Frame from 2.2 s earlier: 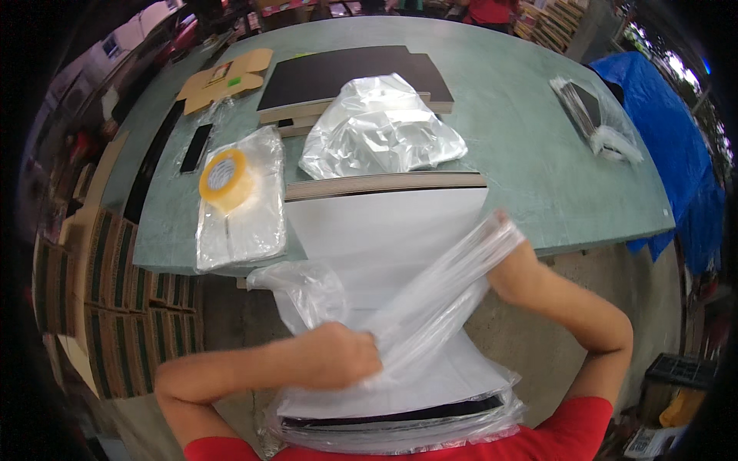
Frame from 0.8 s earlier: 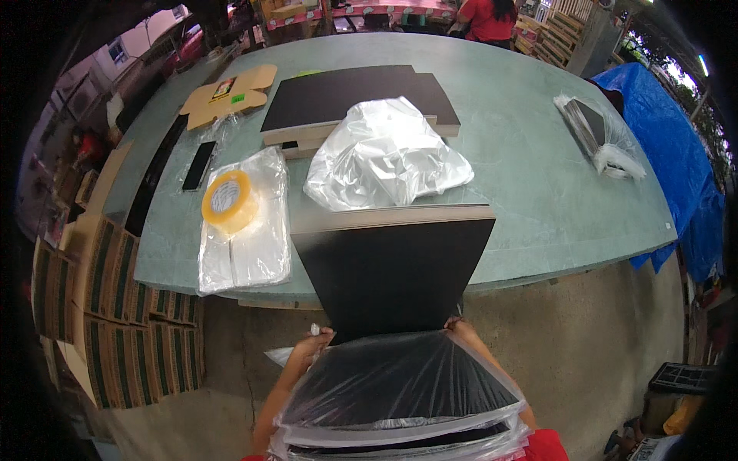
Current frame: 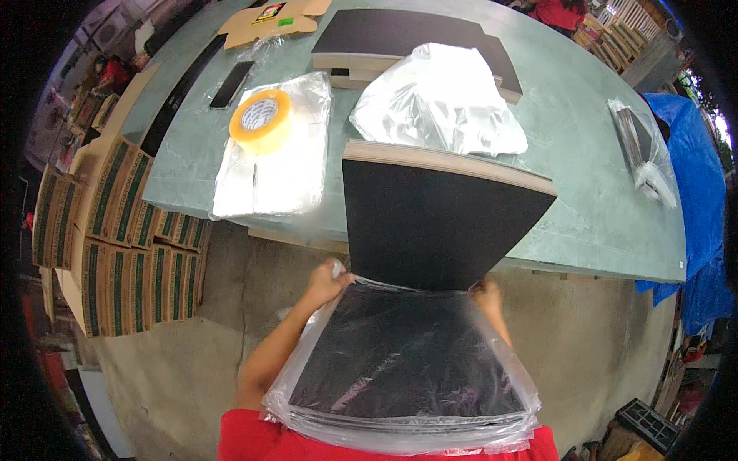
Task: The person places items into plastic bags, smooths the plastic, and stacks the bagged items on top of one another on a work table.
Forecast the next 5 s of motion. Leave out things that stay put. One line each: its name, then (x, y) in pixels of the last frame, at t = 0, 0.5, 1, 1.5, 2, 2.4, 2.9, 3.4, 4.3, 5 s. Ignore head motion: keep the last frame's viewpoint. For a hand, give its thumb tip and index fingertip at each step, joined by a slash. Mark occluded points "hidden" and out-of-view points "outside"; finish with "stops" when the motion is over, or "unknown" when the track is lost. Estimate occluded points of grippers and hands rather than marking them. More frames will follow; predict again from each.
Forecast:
clear plastic bag: (406, 357) (404, 367) (454, 383) stops
clear plastic bag: (284, 284) (282, 276) (410, 281) (439, 284) (419, 270) (399, 247) (452, 290) (450, 301) (388, 240) (441, 278)
clear plastic bag: hidden hidden hidden hidden hidden hidden (314, 241) (388, 269) (294, 271) (312, 291)
black and white board: (406, 357) (404, 367) (454, 383) stops
black and white board: (432, 225) (432, 225) (432, 225) (432, 225) (432, 225) (432, 225) (432, 225) (432, 225) (432, 225) (449, 283)
left hand: (349, 276)/(340, 272) (389, 296)/(380, 289) (421, 243)/(417, 204) (457, 301)/(456, 243) (329, 224)/(329, 221) (331, 206)/(325, 211) (445, 264)/(434, 277) (425, 347)/(411, 343) (270, 195)/(267, 182) (293, 259)/(302, 231)
right hand: (479, 287)/(476, 284) (420, 316)/(419, 302) (453, 299)/(452, 291) (464, 271)/(459, 274) (476, 287)/(479, 290) (475, 286)/(473, 293) (492, 274)/(476, 286) (459, 335)/(461, 319) (515, 259)/(513, 224) (557, 298)/(545, 275)

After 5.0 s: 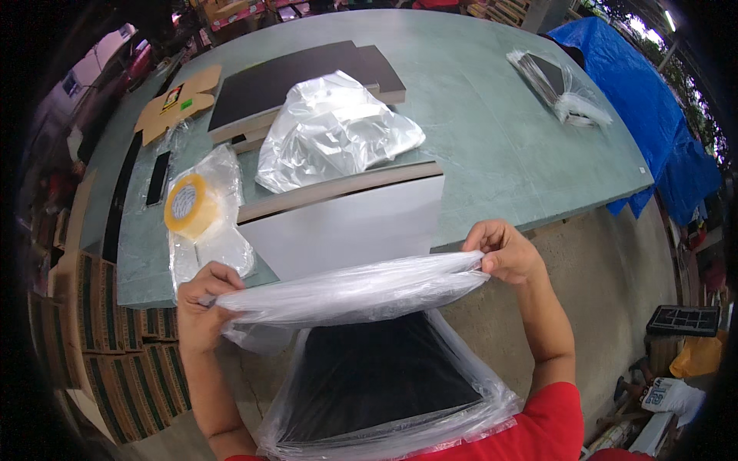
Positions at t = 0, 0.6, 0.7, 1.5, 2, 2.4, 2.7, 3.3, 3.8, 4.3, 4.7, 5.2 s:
clear plastic bag: (352, 292) (380, 383) (379, 398) (354, 350) (350, 344) (385, 339) (379, 320) (382, 383) (368, 388) stops
clear plastic bag: (259, 337) (257, 344) (256, 348) (233, 395) (217, 340) (231, 346) (240, 355) (265, 322) (372, 275) (349, 306) (362, 309) (360, 300)
black and white board: (357, 294) (372, 368) (369, 378) (355, 350) (353, 343) (387, 338) (380, 320) (383, 383) (369, 380) stops
left hand: (236, 314)/(234, 290) (276, 422)/(296, 405) (281, 433)/(299, 410) (268, 367)/(269, 351) (262, 367)/(271, 339) (309, 326)/(309, 322) (321, 316)/(318, 317) (357, 345)/(357, 335) (351, 275)/(352, 256) (335, 269)/(326, 266) (342, 298)/(336, 300) (322, 285)/(317, 287)
right hand: (484, 268)/(464, 251) (448, 326)/(438, 325) (457, 339)/(449, 340) (457, 299)/(457, 295) (447, 294)/(443, 291) (433, 292)/(434, 293) (428, 287)/(430, 282) (404, 347)/(392, 333) (368, 309)/(358, 288) (391, 311)/(390, 296) (394, 279)/(395, 288) (407, 272)/(406, 289)

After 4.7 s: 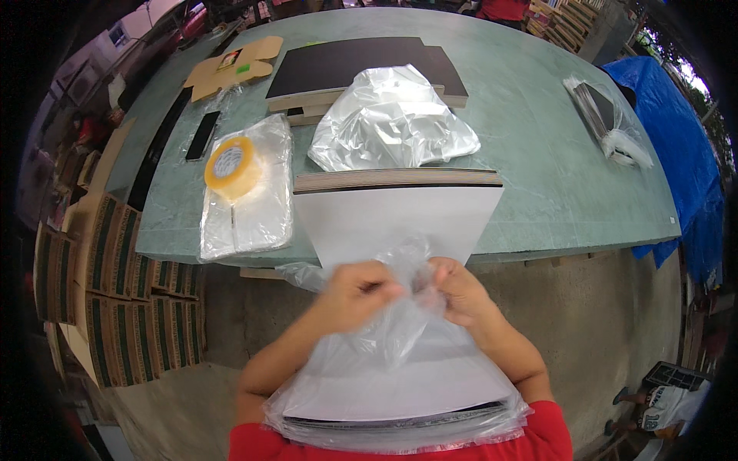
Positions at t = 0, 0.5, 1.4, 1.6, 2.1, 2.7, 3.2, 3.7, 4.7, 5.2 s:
clear plastic bag: (398, 300) (399, 291) (394, 321) (426, 285) (396, 295) (398, 233) (398, 361) (392, 360) (391, 349) (391, 349)
black and white board: (398, 228) (398, 228) (398, 228) (398, 228) (398, 228) (397, 251) (398, 362) (392, 361) (391, 349) (391, 349)
left hand: (381, 285)/(373, 286) (363, 270)/(357, 270) (386, 286)/(387, 299) (379, 365)/(366, 360) (326, 318)/(320, 312) (276, 238)/(298, 206) (325, 307)/(330, 304) (361, 389)/(383, 378) (431, 112)/(431, 106) (423, 106)/(418, 104)
right hand: (435, 276)/(433, 285) (451, 271)/(445, 287) (438, 367)/(436, 370) (447, 301)/(438, 282) (487, 313)/(476, 300) (515, 246)/(504, 215) (449, 306)/(446, 301) (440, 371)/(413, 362) (409, 324)/(399, 318) (409, 323)/(401, 317)

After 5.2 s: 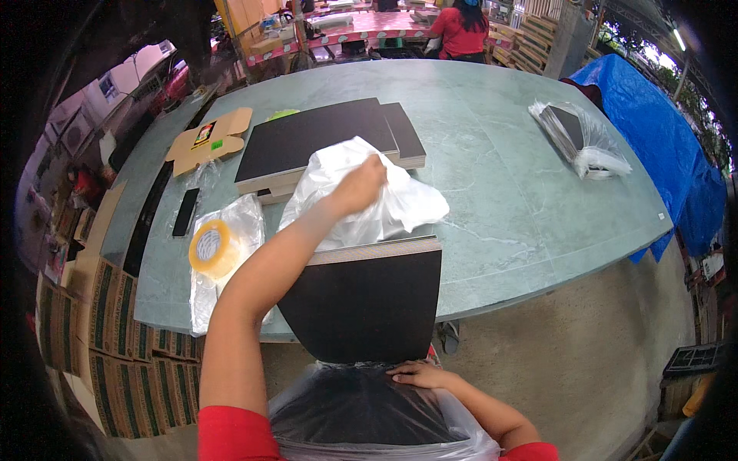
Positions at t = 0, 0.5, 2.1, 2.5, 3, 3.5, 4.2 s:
clear plastic bag: hidden hidden hidden (348, 179) (253, 164) (258, 357) (347, 333)
left hand: (380, 175)/(375, 174) (381, 172)/(375, 155) (374, 151)/(370, 155) (334, 144)/(333, 148) (209, 130)/(223, 121) (303, 373)/(298, 357) (294, 319)/(287, 306)
right hand: (393, 380)/(387, 374) (393, 381)/(386, 374) (379, 204)/(375, 186) (388, 187)/(399, 184) (360, 187)/(372, 179) (335, 338)/(330, 307) (390, 336)/(388, 334)

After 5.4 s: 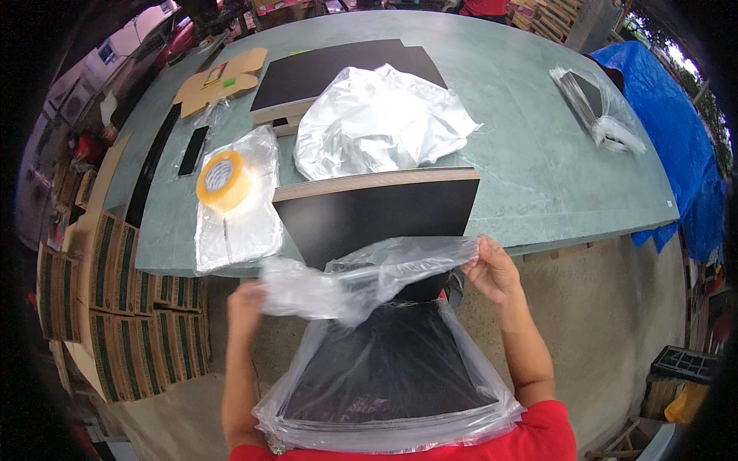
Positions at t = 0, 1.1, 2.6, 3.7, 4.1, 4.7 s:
clear plastic bag: (375, 274) (394, 297) (413, 269) (383, 293) (365, 224) (383, 321)
clear plastic bag: hidden hidden (269, 270) (272, 275) (283, 301) (273, 343)
black and white board: (378, 225) (378, 225) (378, 225) (378, 225) (373, 246) (384, 323)
left hand: (253, 295)/(257, 287) (397, 298)/(391, 298) (380, 287)/(380, 291) (316, 339)/(311, 331) (251, 229)/(251, 195) (280, 319)/(294, 306)
right hand: (474, 247)/(470, 250) (418, 270)/(407, 277) (416, 283)/(410, 272) (483, 272)/(475, 263) (483, 226)/(462, 185) (478, 305)/(464, 296)

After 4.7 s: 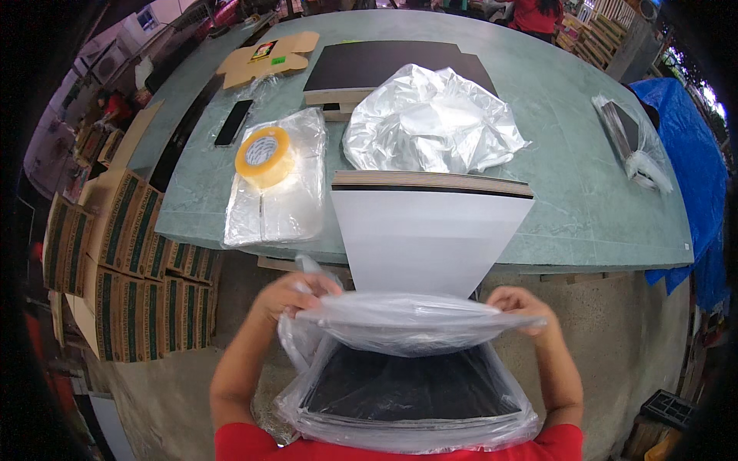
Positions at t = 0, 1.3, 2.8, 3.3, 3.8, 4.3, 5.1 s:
clear plastic bag: (415, 320) (420, 369) stops
clear plastic bag: (300, 328) (435, 267) (440, 307) (432, 280) (425, 292) (418, 287) (434, 287)
black and white board: (415, 323) (416, 368) stops
black and white board: (424, 240) (424, 240) (424, 240) (424, 240) (424, 240) (424, 240) (396, 228)
left hand: (312, 305)/(327, 293) (456, 268)/(454, 244) (414, 289)/(409, 292) (364, 260)/(360, 262) (443, 296)/(440, 285) (413, 261)/(416, 255) (349, 280)/(352, 270)
right hand: (507, 317)/(494, 307) (419, 312)/(415, 305) (499, 270)/(484, 279) (509, 267)/(495, 295) (441, 309)/(451, 239) (457, 308)/(442, 304) (501, 357)/(505, 346)

